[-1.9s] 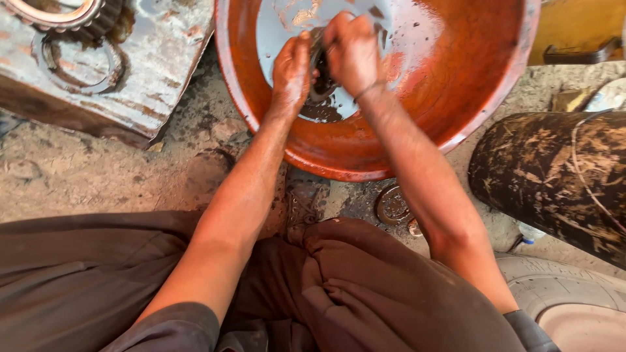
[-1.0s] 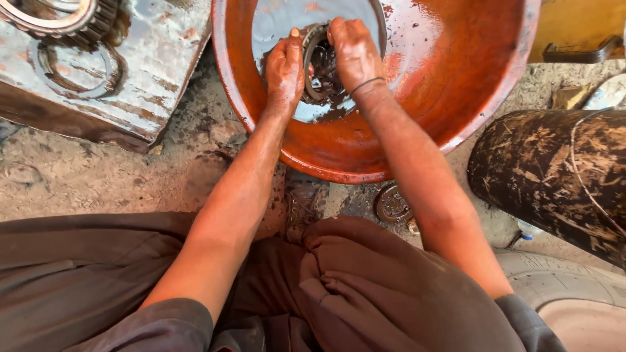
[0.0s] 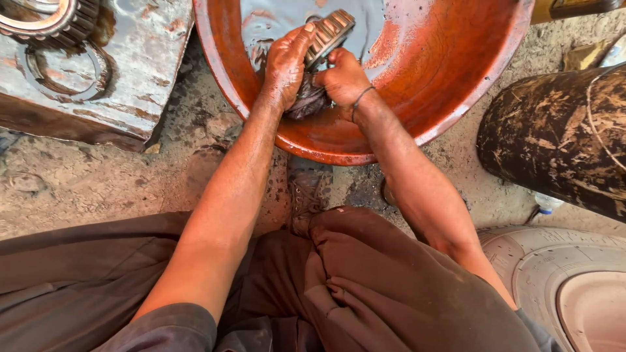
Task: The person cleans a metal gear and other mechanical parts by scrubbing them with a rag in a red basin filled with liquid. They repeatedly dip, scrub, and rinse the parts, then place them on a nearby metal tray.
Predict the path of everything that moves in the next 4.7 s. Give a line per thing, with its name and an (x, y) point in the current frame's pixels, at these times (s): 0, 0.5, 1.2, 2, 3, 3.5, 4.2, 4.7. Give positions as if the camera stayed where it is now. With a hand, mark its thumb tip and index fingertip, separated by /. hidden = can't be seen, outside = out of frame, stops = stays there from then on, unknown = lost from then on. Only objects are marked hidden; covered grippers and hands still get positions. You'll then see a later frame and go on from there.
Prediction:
tapered roller bearing: (327, 40) (319, 45) (303, 38) (307, 52) (305, 65) (307, 63) stops
dark wet rag: (307, 96) (361, 23) (340, 28) (312, 42) (311, 72) (369, 10) stops
left hand: (307, 29)/(318, 30) (295, 28)/(303, 26) (264, 33)/(281, 30) (273, 25)/(286, 48) (279, 34)/(291, 54) (271, 41)/(272, 39) (277, 36)/(283, 31) (283, 37)/(285, 36)
right hand: (318, 80)/(325, 63) (384, 12)/(380, 21) (348, 34)/(340, 17) (322, 47)/(330, 43) (328, 74)/(330, 55) (363, 42)/(364, 35) (324, 36)/(329, 33) (315, 31)/(320, 26)

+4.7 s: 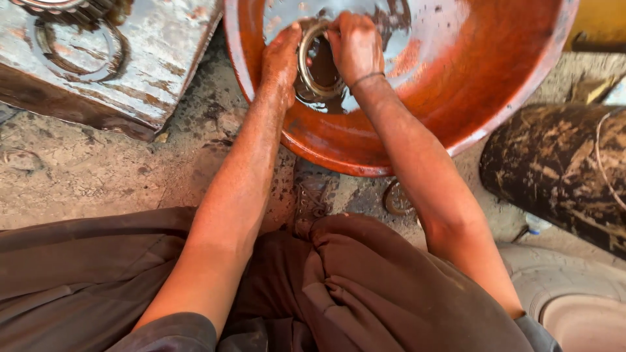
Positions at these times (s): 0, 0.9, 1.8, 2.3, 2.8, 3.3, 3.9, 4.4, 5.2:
tapered roller bearing: (319, 61) (321, 64) (331, 65) (335, 62) (321, 64) (319, 58) (318, 58) (317, 66) (314, 60)
dark wet rag: (387, 18) (376, 31) (337, 75) (318, 98) (342, 69) (361, 56) (292, 41) (322, 48) (354, 63)
left hand: (295, 34)/(296, 32) (296, 34)/(294, 31) (315, 31)/(321, 31) (318, 34)/(325, 34) (296, 33)/(302, 31) (286, 32)/(286, 24) (265, 29)/(290, 22) (290, 28)/(290, 29) (275, 27)/(290, 30)
right hand: (330, 33)/(336, 29) (325, 30)/(329, 30) (372, 75)/(366, 78) (327, 75)/(320, 83) (391, 35)/(381, 41) (365, 55)/(371, 32) (320, 78)/(294, 54) (327, 52)/(339, 47) (365, 50)/(360, 22)

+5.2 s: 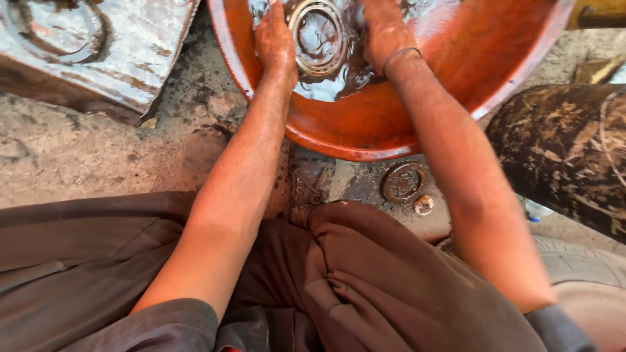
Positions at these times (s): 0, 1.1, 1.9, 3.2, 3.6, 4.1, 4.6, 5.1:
tapered roller bearing: (317, 38) (322, 38) (425, 46) (544, 245) (450, 216) (423, 187) (435, 192) (473, 245)
dark wet rag: (359, 39) (343, 70) (413, 48) stops
left hand: (275, 3)/(291, 7) outside/(299, 3) (385, 46)/(398, 16) (410, 18)/outside (410, 18)/(406, 12) (394, 9)/(399, 3) (367, 10)/outside (360, 6)/outside
right hand: (370, 25)/outside (366, 72)/(344, 68) (434, 80)/(453, 39) (486, 227)/(503, 236) (420, 202)/(433, 205) (387, 195)/(398, 197) (413, 190)/(417, 187) (443, 223)/(447, 227)

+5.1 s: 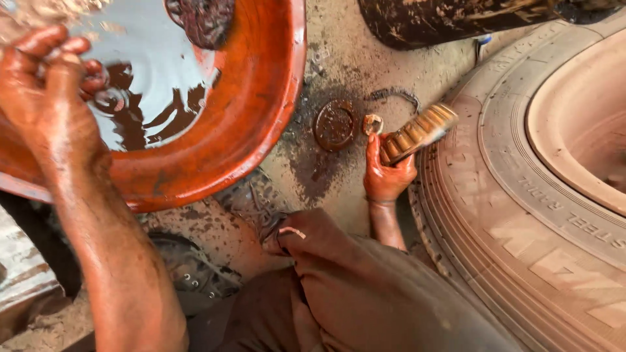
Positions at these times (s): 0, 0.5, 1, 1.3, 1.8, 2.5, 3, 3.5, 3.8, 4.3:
tapered roller bearing: (419, 134) (379, 125) (357, 120) (370, 127) (345, 123) (345, 118) (410, 118) (378, 131) (387, 115) (387, 126)
left hand: (77, 72)/(63, 45) (85, 66)/(76, 42) (81, 66)/(69, 39) (78, 64)/(65, 40) (94, 57)/(85, 36) (109, 62)/(101, 43) (117, 74)/(109, 59) (110, 62)/(104, 49) (95, 68)/(85, 53) (98, 66)/(89, 48)
right hand: (376, 140)/(385, 139) (338, 132)/(350, 126) (329, 146)/(340, 146) (400, 140)/(382, 119) (324, 147)/(339, 139) (330, 143)/(345, 140) (389, 130)/(391, 134) (339, 140)/(353, 137) (343, 134)/(359, 130) (363, 144)/(373, 134)

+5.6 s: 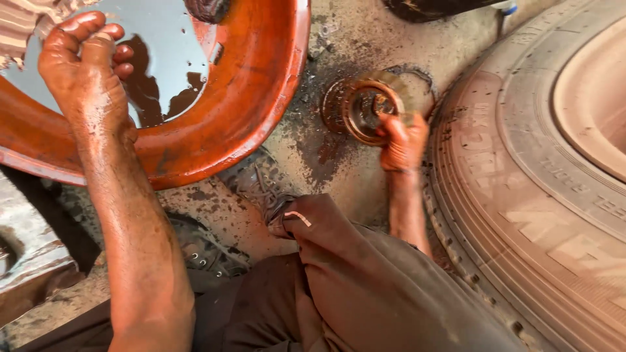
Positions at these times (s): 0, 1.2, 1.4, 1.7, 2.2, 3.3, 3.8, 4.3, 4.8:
tapered roller bearing: (375, 108) (314, 60) (185, 42) (65, 61) (40, 86) (92, 82) (86, 76) (80, 69) (118, 75)
dark wet rag: (206, 9) (206, 9) (206, 9) (206, 9) (206, 9) (135, 52) (153, 74) (167, 91) (126, 12)
left hand: (105, 38)/(94, 17) (221, 25)/(283, 59) (64, 30)/(178, 25) outside/(88, 51) outside/(51, 64) outside/(76, 52) (4, 72)/(67, 77) (27, 81)/(72, 86) (28, 100)/(82, 69)
right hand: (397, 112)/(396, 110) (347, 58)/(338, 44) (234, 14)/(198, 24) (123, 124)/(4, 7) (135, 29)/outside (174, 46)/(150, 41) (84, 76)/(37, 58) (151, 87)/(166, 97) (145, 46)/outside

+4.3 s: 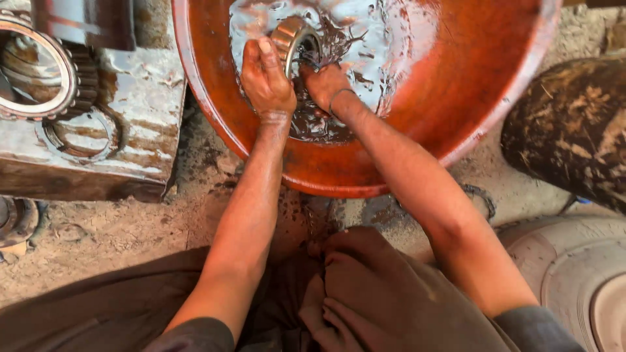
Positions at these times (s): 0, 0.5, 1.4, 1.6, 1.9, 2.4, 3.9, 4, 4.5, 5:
tapered roller bearing: (296, 51) (293, 58) (301, 51) (294, 56) (302, 57) (309, 57) (314, 57) (313, 51) (317, 56) (320, 65)
dark wet rag: (315, 90) (349, 35) (287, 83) (346, 51) (349, 44) (378, 46) (324, 64) (318, 69) (335, 70) (330, 89)
left hand: (264, 41)/(275, 54) (228, 38)/(268, 34) (230, 31)/(274, 18) (250, 32)/(259, 23) (261, 37)/(260, 26) (272, 34)/(281, 24) (288, 34)/(292, 10) (285, 32)/(295, 12) (293, 36)/(297, 15) (307, 45)/(313, 23)
right hand: (306, 79)/(306, 90) (336, 56)/outside (336, 112)/(310, 103) (378, 87)/(380, 73) (352, 56)/(346, 36) (330, 43)/(329, 35) (317, 34)/(332, 17) (317, 34)/(332, 16) (331, 31)/(355, 13) (340, 78)/(351, 72)

